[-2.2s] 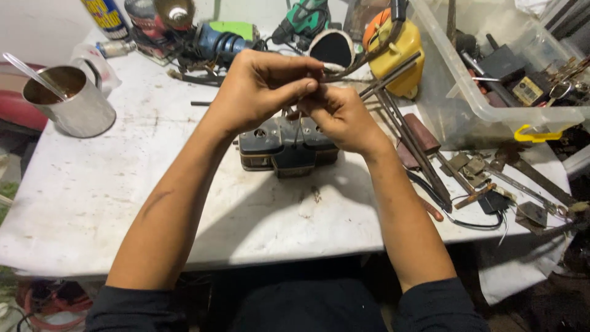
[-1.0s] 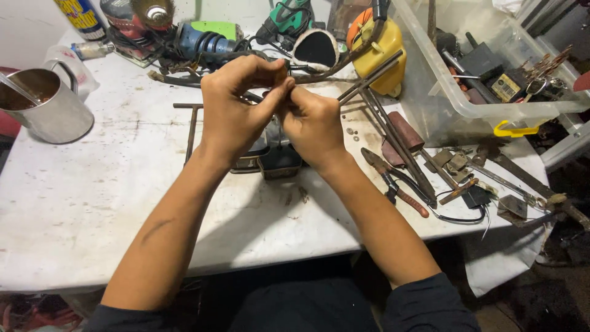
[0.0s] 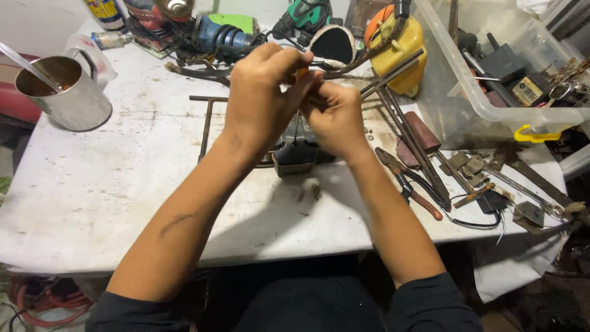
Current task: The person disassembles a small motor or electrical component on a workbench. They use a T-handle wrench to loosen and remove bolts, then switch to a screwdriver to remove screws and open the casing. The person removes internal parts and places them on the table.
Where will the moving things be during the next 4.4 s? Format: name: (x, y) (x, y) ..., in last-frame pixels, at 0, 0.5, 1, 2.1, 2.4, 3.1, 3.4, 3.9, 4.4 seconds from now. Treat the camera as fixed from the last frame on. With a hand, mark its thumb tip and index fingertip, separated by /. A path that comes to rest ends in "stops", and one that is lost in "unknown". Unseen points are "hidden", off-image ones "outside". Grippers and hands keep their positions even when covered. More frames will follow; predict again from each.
left hand: (314, 71)/(307, 60) (319, 84)/(319, 65) (331, 84)/(335, 70) (307, 79)/(308, 72) (321, 76)/(295, 76) (333, 82)/(337, 65) (313, 70)/(326, 59) (309, 75)/(324, 59) (313, 74)/(320, 54)
right hand: (296, 95)/(305, 108) (302, 102)/(300, 104) (304, 107)/(300, 107) (298, 104)/(296, 106) (289, 115)/(296, 106) (323, 88)/(314, 120) (303, 90)/(293, 90) (285, 78)/(294, 82) (296, 94)/(296, 89)

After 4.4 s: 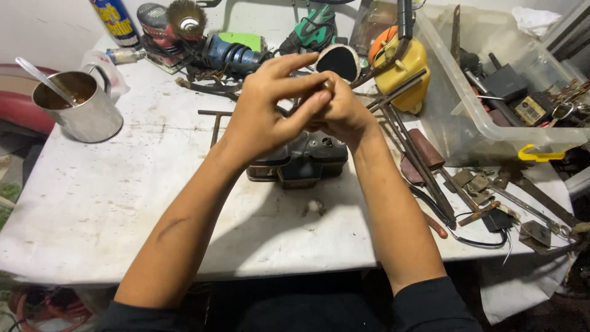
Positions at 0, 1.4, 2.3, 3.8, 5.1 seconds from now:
left hand: (323, 94)/(330, 75) (339, 108)/(347, 75) (347, 93)/(333, 75) (345, 90)/(312, 82) (322, 95)/(338, 65)
right hand: (306, 112)/(305, 107) (304, 141)/(302, 135) (298, 146)/(296, 139) (302, 150)/(299, 146) (301, 154)/(300, 148)

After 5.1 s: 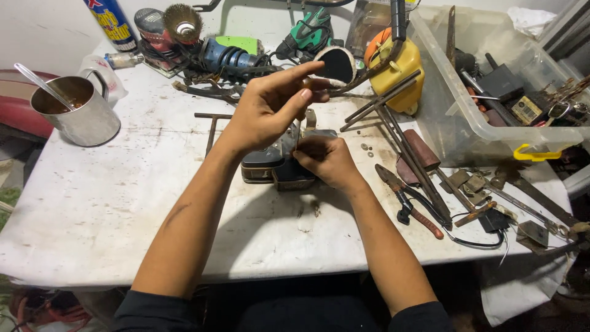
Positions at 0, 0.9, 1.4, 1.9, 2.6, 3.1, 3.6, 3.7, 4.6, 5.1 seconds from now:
orange-handled screwdriver: (302, 113) (285, 114) (273, 114) (185, 93) (204, 101) (258, 108) (271, 104) (274, 104) (294, 106) (305, 105)
left hand: (309, 95)/(324, 65) (305, 84)/(288, 92) (282, 96)/(262, 86) (182, 69)/(181, 80) (196, 88)/(200, 91) (249, 77)/(250, 71) (271, 76)/(275, 61) (274, 77)/(278, 61) (311, 88)/(315, 74) (321, 93)/(322, 65)
right hand: (294, 154)/(293, 149) (304, 158)/(296, 145) (297, 165)/(296, 157) (298, 163)/(293, 158) (310, 149)/(303, 139) (306, 160)/(298, 152) (305, 160)/(297, 153) (306, 159)/(298, 154) (285, 155)/(295, 153) (292, 155)/(291, 150)

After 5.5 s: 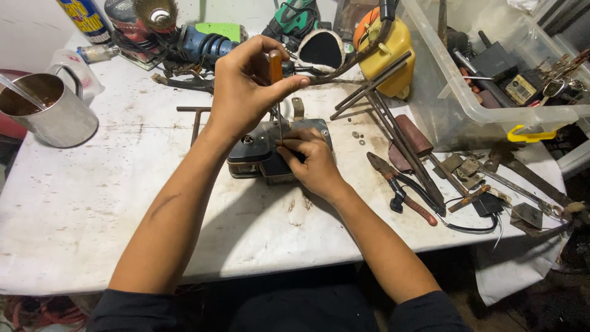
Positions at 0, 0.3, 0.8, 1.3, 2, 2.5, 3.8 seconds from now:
orange-handled screwdriver: (277, 96) (276, 97) (200, 107) (192, 109) (229, 84) (278, 74) (267, 75)
left hand: (312, 80)/(284, 64) (286, 83)/(289, 54) (165, 73)/(165, 73) (167, 80)/(166, 79) (214, 55)/(211, 39) (289, 55)/(299, 20) (272, 51)/(279, 23)
right hand: (279, 148)/(278, 143) (280, 151)/(277, 146) (282, 156)/(279, 151) (281, 154)/(280, 149) (295, 120)/(295, 113) (294, 122)/(292, 115) (278, 122)/(275, 119)

